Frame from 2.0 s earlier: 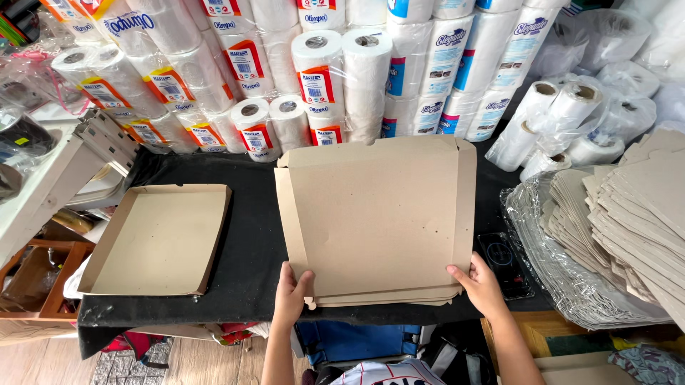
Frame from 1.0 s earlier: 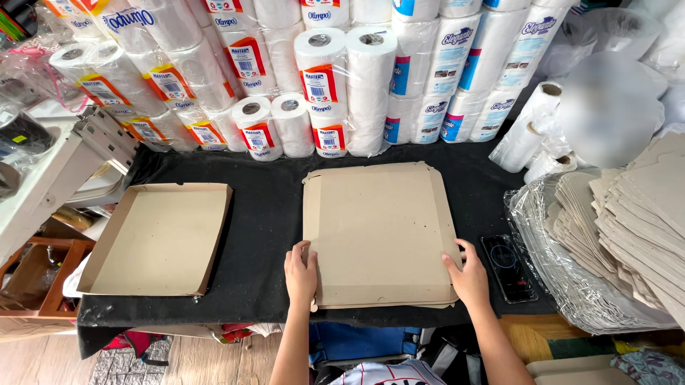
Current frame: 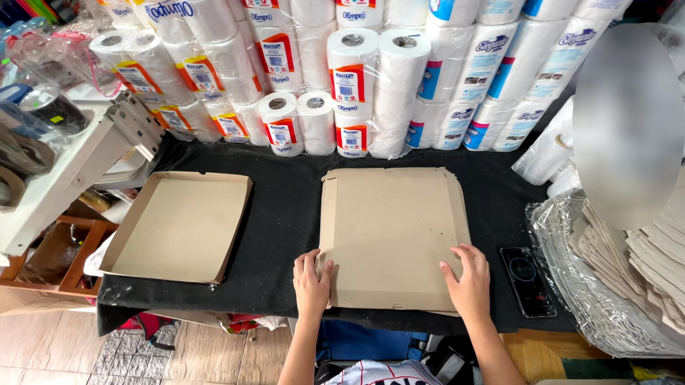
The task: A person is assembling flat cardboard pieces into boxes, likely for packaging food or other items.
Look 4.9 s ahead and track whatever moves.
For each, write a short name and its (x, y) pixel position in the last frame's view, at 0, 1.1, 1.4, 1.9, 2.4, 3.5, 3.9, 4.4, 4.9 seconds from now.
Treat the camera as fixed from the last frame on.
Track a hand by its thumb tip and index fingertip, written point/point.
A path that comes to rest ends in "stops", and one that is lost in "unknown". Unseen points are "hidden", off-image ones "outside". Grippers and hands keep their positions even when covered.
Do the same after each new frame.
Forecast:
brown cardboard box tray with notched flap: (180, 228) (168, 230) (168, 231) (185, 231) (246, 214) (370, 228) (383, 235) (377, 238) (371, 231)
left hand: (329, 262)/(320, 252) (205, 305)/(214, 281) (214, 284)/(219, 281) (248, 279)/(251, 278) (298, 278)/(305, 280) (399, 303)/(396, 304) (401, 318)/(395, 314) (391, 319)/(388, 317) (388, 312)/(385, 310)
right hand: (443, 264)/(450, 251) (282, 284)/(279, 275) (262, 298)/(256, 285) (259, 287)/(253, 264) (311, 286)/(316, 275) (404, 307)/(415, 313) (408, 329)/(410, 329) (398, 333)/(395, 325) (392, 320)/(391, 317)

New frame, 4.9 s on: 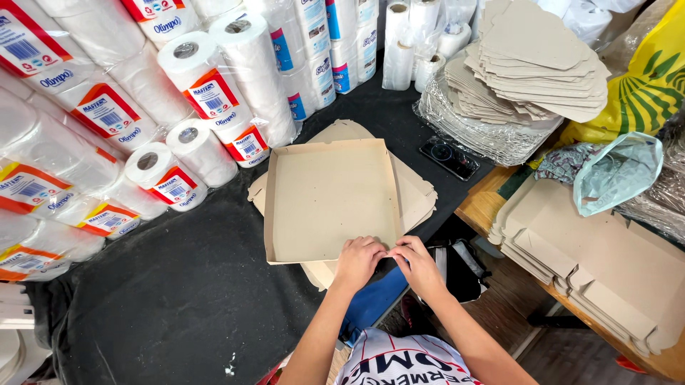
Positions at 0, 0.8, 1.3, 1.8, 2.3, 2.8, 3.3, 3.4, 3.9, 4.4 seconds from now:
brown cardboard box tray with notched flap: (332, 202) (326, 200) (336, 195) (342, 190) stops
left hand: (386, 254)/(382, 255) (372, 247)/(368, 244) (320, 274)/(315, 271) (361, 267)/(355, 268) (348, 268)/(350, 266) (341, 274)/(348, 269) (344, 262)/(349, 264) (345, 261)/(349, 263) (355, 253)/(353, 257) (359, 253)/(357, 260)
right hand: (395, 256)/(393, 255) (416, 228)/(413, 227) (426, 203)/(424, 202) (367, 260)/(364, 256) (360, 269)/(360, 268) (356, 268)/(354, 268) (358, 271)/(351, 264) (357, 270)/(356, 266) (368, 264)/(362, 261) (369, 264)/(367, 265)

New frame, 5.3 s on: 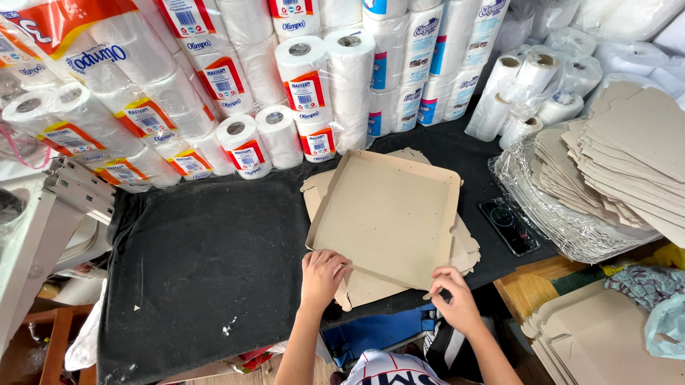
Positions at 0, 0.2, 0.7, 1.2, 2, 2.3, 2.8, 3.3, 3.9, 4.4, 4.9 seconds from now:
brown cardboard box tray with notched flap: (387, 217) (388, 216) (390, 213) (396, 212) (401, 208) (397, 208) (396, 207) (396, 211) (396, 215) stops
left hand: (346, 267)/(346, 265) (347, 267)/(346, 265) (361, 274)/(356, 278) (394, 282)/(394, 291) (400, 285)/(395, 287) (400, 283)/(397, 288) (402, 279)/(398, 284) (393, 271)/(385, 273) (354, 267)/(354, 266) (389, 285)/(387, 289) (408, 297)/(398, 295)
right hand: (435, 296)/(433, 298) (453, 284)/(452, 285) (461, 265)/(451, 250) (402, 291)/(400, 287) (419, 290)/(423, 290) (413, 294)/(412, 294) (411, 298)/(413, 294) (437, 297)/(443, 299) (464, 279)/(465, 281) (447, 269)/(439, 261) (426, 285)/(430, 281)

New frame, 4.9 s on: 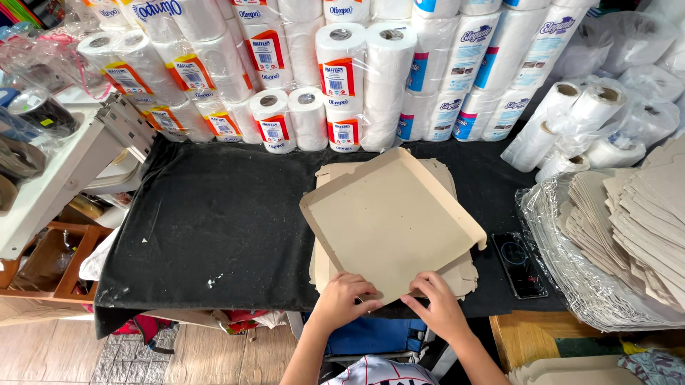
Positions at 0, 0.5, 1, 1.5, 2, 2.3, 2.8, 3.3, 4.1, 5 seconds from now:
brown cardboard box tray with notched flap: (391, 224) (377, 226) (374, 222) (373, 222) (373, 225) (371, 228) (387, 233) (395, 247) (403, 259) (403, 259)
left hand: (381, 303)/(372, 298) (391, 310)/(388, 311) (395, 296)/(390, 300) (398, 297)/(393, 300) (382, 295)/(392, 303) (384, 289)/(396, 299) (304, 256)/(313, 256) (294, 267)/(294, 270) (307, 269)/(285, 258) (305, 256)/(311, 248)
right hand: (402, 296)/(410, 295) (409, 289)/(412, 291) (398, 309)/(403, 311) (407, 318)/(421, 315) (441, 297)/(415, 280) (453, 273)/(421, 260) (468, 269)/(456, 251) (486, 256)/(481, 247) (474, 260)/(468, 249) (471, 261)/(465, 253)

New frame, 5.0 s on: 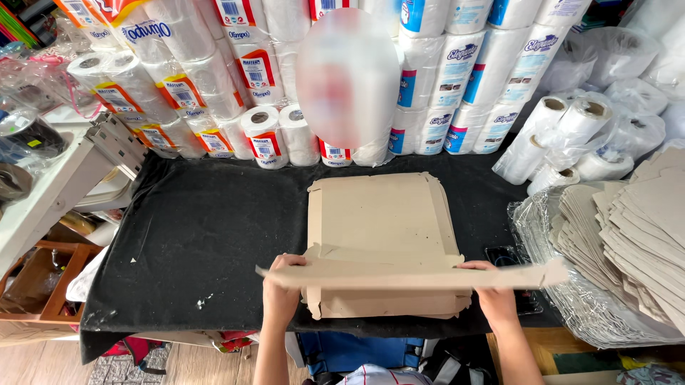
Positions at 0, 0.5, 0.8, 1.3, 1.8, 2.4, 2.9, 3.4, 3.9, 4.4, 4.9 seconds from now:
brown cardboard box tray with notched flap: (398, 275) (384, 241) stops
left hand: (299, 273)/(305, 265) (312, 261)/(308, 266) (313, 255)/(306, 267) (328, 265)/(310, 239) (326, 259)/(316, 242) (329, 256)/(327, 237) (371, 251)/(352, 231) (368, 251)/(351, 232) (367, 249)/(351, 230) (362, 251)/(352, 233) (365, 283)/(361, 271)
right hand: (467, 276)/(461, 267) (465, 257)/(465, 259) (447, 279)/(463, 245) (448, 278)/(452, 257) (445, 276)/(450, 257) (437, 273)/(445, 250) (408, 258)/(414, 239) (413, 251)/(419, 235) (413, 250)/(419, 232) (416, 249)/(420, 235) (390, 274)/(392, 261)

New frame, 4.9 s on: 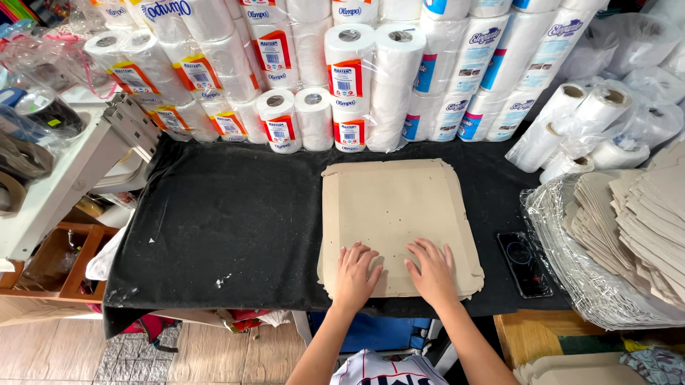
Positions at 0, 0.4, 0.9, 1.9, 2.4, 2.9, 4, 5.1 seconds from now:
left hand: (382, 267)/(378, 256) (370, 287)/(370, 280) (373, 286)/(374, 280) (384, 305)/(382, 288) (381, 275)/(377, 250) (369, 298)/(368, 284) (344, 281)/(335, 267) (358, 288)/(356, 284)
right hand: (406, 259)/(408, 246) (391, 281)/(391, 270) (418, 273)/(416, 262) (409, 291)/(404, 271) (459, 272)/(448, 236) (430, 288)/(427, 274) (451, 270)/(466, 257) (482, 268)/(480, 260)

